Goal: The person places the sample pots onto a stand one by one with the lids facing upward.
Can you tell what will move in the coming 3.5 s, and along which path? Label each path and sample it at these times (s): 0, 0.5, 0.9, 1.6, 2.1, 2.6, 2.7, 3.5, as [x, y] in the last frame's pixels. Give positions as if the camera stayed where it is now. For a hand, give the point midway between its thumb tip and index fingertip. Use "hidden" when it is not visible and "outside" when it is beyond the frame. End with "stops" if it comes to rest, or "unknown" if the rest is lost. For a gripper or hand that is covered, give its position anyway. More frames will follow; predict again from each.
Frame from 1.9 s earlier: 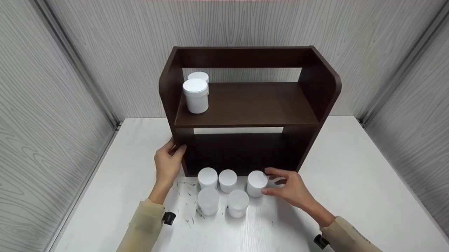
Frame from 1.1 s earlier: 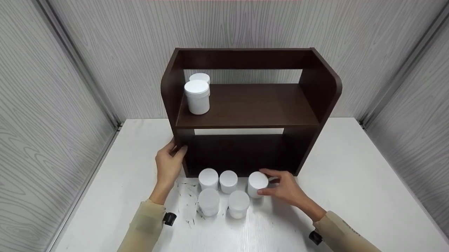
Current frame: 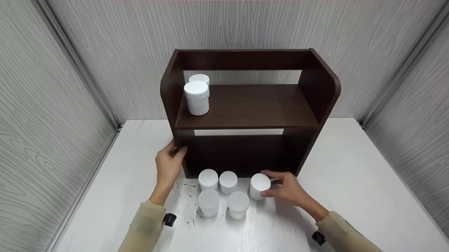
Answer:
white plastic sample pot with lid: [260, 186] [261, 186] [260, 187] [261, 187] [263, 186] [265, 183] [264, 182] [262, 168]
right hand: [258, 179] [258, 179] [258, 179] [259, 179] [261, 178] [263, 175] [263, 174] [260, 160]

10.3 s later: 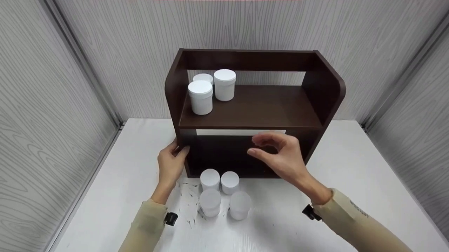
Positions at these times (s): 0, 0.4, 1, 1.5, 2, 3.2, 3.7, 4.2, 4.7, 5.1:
right hand: [248, 142] [259, 164] [257, 183] [245, 196] [237, 198] [241, 199] [242, 199] [242, 199] [242, 199] [244, 193]

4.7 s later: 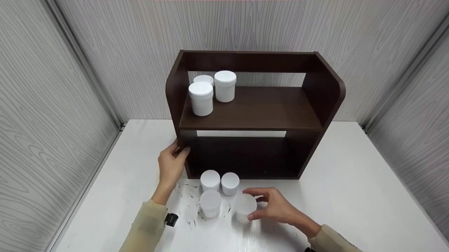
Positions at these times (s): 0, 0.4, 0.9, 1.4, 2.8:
translucent plastic sample pot with lid: [245, 208] [247, 202] [254, 185] [256, 164] [243, 107]
right hand: [243, 200] [245, 194] [250, 178] [255, 156] [241, 94]

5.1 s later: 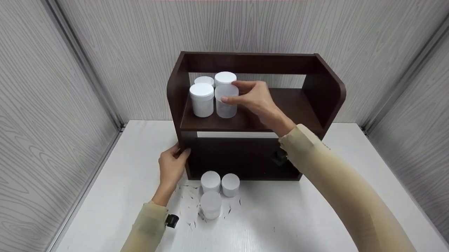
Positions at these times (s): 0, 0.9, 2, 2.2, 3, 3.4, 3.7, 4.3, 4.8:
right hand: [224, 88] [236, 92] [270, 150] [271, 158] [258, 184] [247, 185] [240, 183] [230, 178] [228, 178]

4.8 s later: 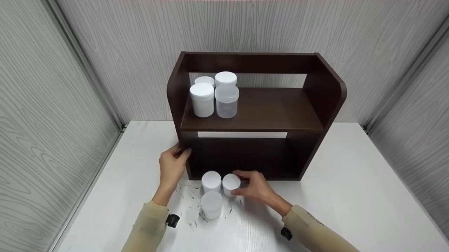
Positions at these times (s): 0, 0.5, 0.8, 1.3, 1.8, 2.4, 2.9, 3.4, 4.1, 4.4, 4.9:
small white plastic sample pot with lid: [232, 185] [235, 191] [236, 191] [240, 194] [242, 196] [244, 196] [250, 194] [256, 190] [261, 172] [263, 163] [266, 141]
right hand: [229, 178] [233, 184] [234, 184] [237, 189] [239, 190] [241, 191] [247, 189] [253, 184] [259, 166] [260, 156] [263, 133]

